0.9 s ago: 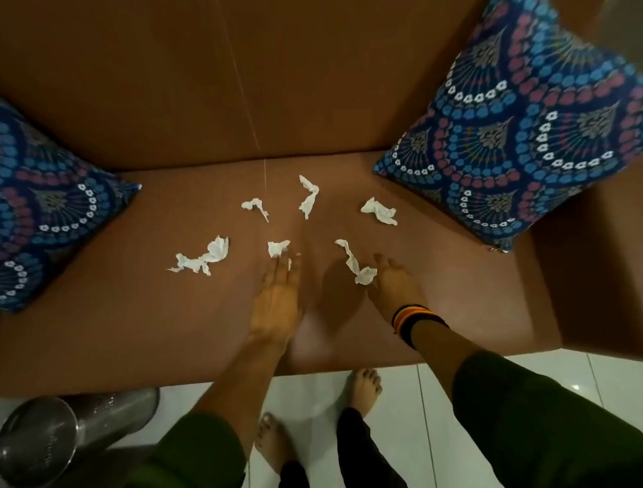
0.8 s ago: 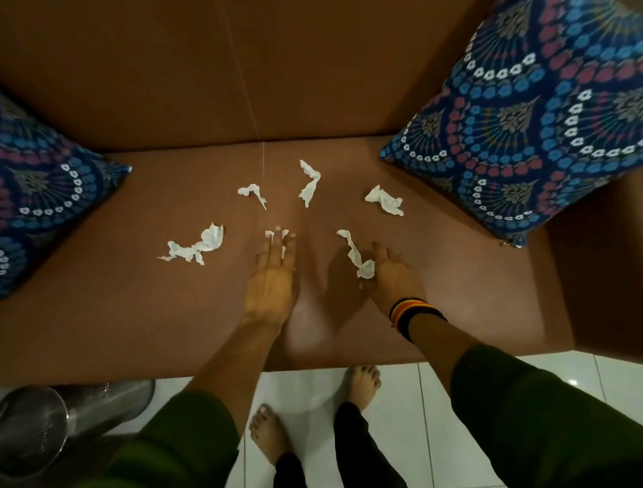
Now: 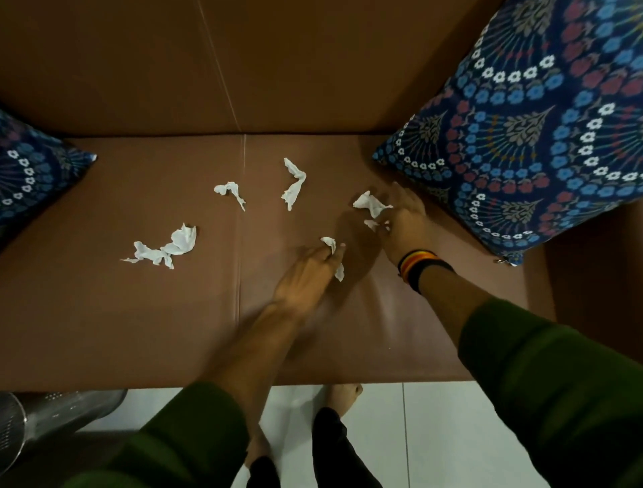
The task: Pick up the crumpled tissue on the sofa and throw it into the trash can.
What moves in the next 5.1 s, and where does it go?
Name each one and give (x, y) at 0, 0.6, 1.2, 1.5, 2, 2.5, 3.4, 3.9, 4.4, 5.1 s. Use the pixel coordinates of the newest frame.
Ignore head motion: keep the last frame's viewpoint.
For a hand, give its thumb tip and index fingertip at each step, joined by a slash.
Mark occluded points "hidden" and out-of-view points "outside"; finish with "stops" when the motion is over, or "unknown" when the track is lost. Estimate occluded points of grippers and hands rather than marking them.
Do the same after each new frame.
narrow twisted white tissue: (334, 255) (286, 298) outside outside hidden hidden hidden hidden hidden hidden
crumpled white tissue: (372, 204) (335, 285) (7, 392) outside hidden hidden hidden hidden hidden hidden
small bent white tissue: (231, 191) (231, 191) (231, 191) (231, 191) (231, 191) (231, 191) (246, 239) hidden hidden hidden
long twisted white tissue: (294, 184) (294, 184) (294, 184) (294, 184) (294, 184) (294, 184) (273, 229) (192, 263) (72, 346) hidden
ragged white tissue: (149, 255) (149, 255) (149, 255) (149, 255) (149, 255) (149, 255) (149, 255) (158, 262) (21, 356) outside
rounded crumpled white tissue: (181, 239) (181, 239) (181, 239) (181, 239) (181, 239) (181, 239) (181, 239) (177, 250) (53, 330) outside
left hand: (318, 271)/(341, 238) (272, 298)/(278, 288) outside outside outside (40, 343)/(33, 303) (221, 236)/(234, 224) (130, 275)/(137, 248) outside outside
right hand: (372, 223)/(377, 221) (335, 289)/(335, 277) (21, 402)/(5, 402) outside outside (71, 330)/(82, 272) (281, 227)/(276, 224) (193, 247)/(195, 246) (69, 342)/(65, 335) outside

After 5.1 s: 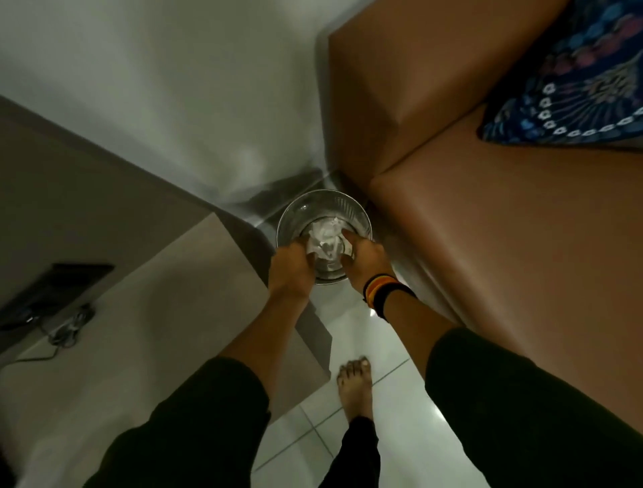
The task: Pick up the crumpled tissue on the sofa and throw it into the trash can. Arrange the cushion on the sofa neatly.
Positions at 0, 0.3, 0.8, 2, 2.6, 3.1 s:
blue patterned cushion: (583, 80) (583, 80) outside outside outside outside
left hand: (311, 248)/(307, 254) (391, 239)/(375, 198) outside outside outside outside
right hand: (342, 253)/(341, 233) (451, 259)/(464, 208) outside outside outside outside

